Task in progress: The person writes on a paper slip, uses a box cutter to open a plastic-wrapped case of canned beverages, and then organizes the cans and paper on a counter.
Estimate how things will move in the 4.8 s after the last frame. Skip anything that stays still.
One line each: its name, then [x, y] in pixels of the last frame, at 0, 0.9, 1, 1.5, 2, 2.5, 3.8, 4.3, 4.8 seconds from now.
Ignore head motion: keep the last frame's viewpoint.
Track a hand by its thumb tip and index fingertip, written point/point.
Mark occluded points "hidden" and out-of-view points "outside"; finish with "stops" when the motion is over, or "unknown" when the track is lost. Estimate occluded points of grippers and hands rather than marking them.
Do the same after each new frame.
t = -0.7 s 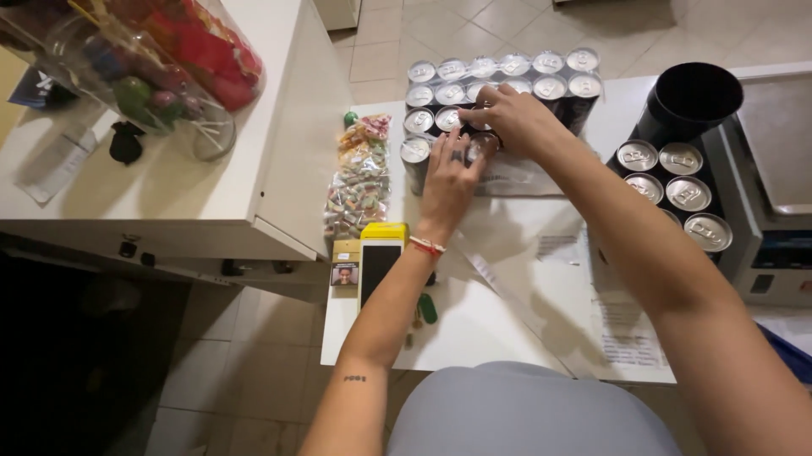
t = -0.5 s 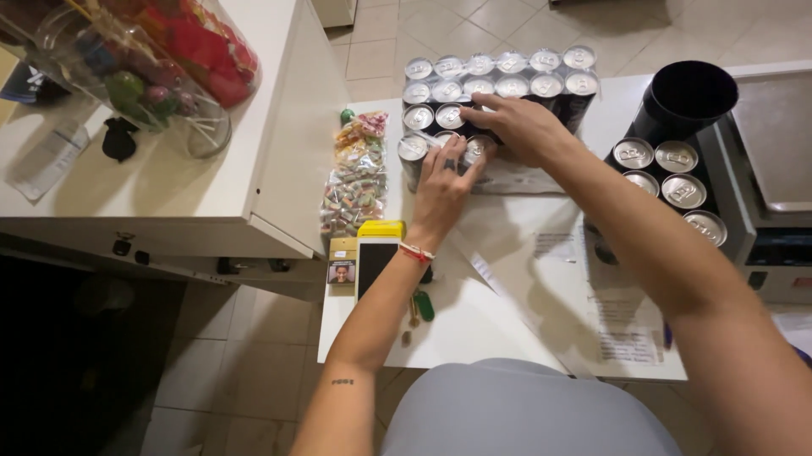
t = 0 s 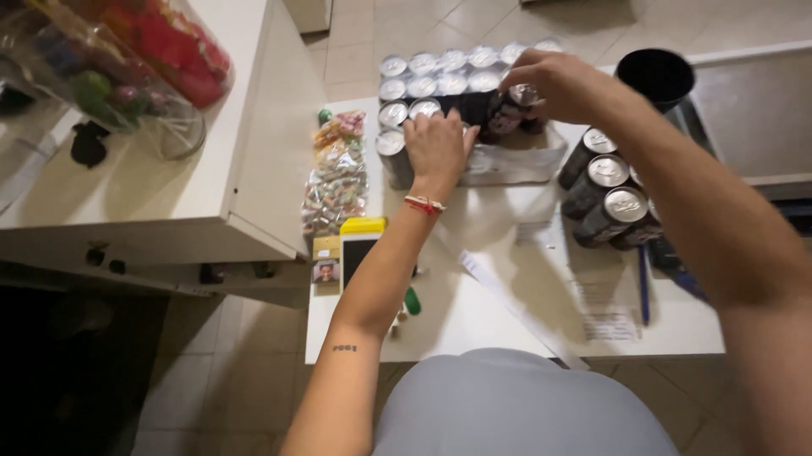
black beverage can: [461, 159] [480, 181] [479, 193] [486, 190] [476, 186] stops
black beverage can: [514, 108] [538, 200] [536, 200] [527, 194] [511, 192] stops
long white label strip: [504, 295] [504, 295] [504, 295] [504, 295] [504, 295] [486, 282] [491, 283] [496, 288] [496, 288]
left hand: [478, 128]/[454, 127] [497, 196]/[479, 147] [504, 199]/[478, 159] [503, 205]/[470, 167] [498, 203]/[468, 166] [489, 285]/[480, 266] [490, 278]/[480, 277] [495, 247]/[492, 221] [502, 185]/[514, 173]
right hand: [526, 112]/[500, 93] [561, 200]/[524, 186] [557, 207]/[518, 183] [530, 210]/[516, 176] [513, 203]/[504, 170] [492, 283]/[493, 259] [500, 271]/[499, 277] [508, 234]/[515, 233] [523, 208]/[525, 205]

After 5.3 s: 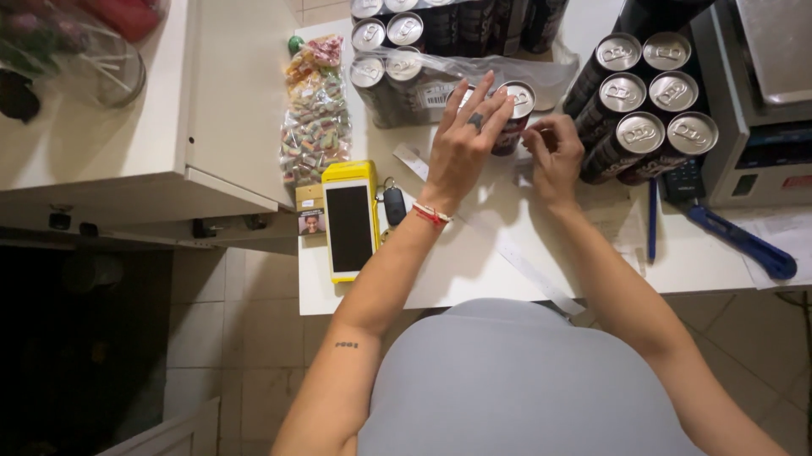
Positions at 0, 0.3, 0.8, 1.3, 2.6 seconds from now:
long white label strip: [490, 234] [490, 234] [472, 222] stops
left hand: [491, 111]/[512, 98] [450, 151]/[448, 146] [465, 220]/[452, 204] [449, 200]/[448, 202] [470, 130]/[460, 94]
right hand: [526, 126]/[531, 132] [513, 149]/[518, 151] [469, 215]/[471, 201] [466, 213]/[467, 204] [479, 153]/[476, 138]

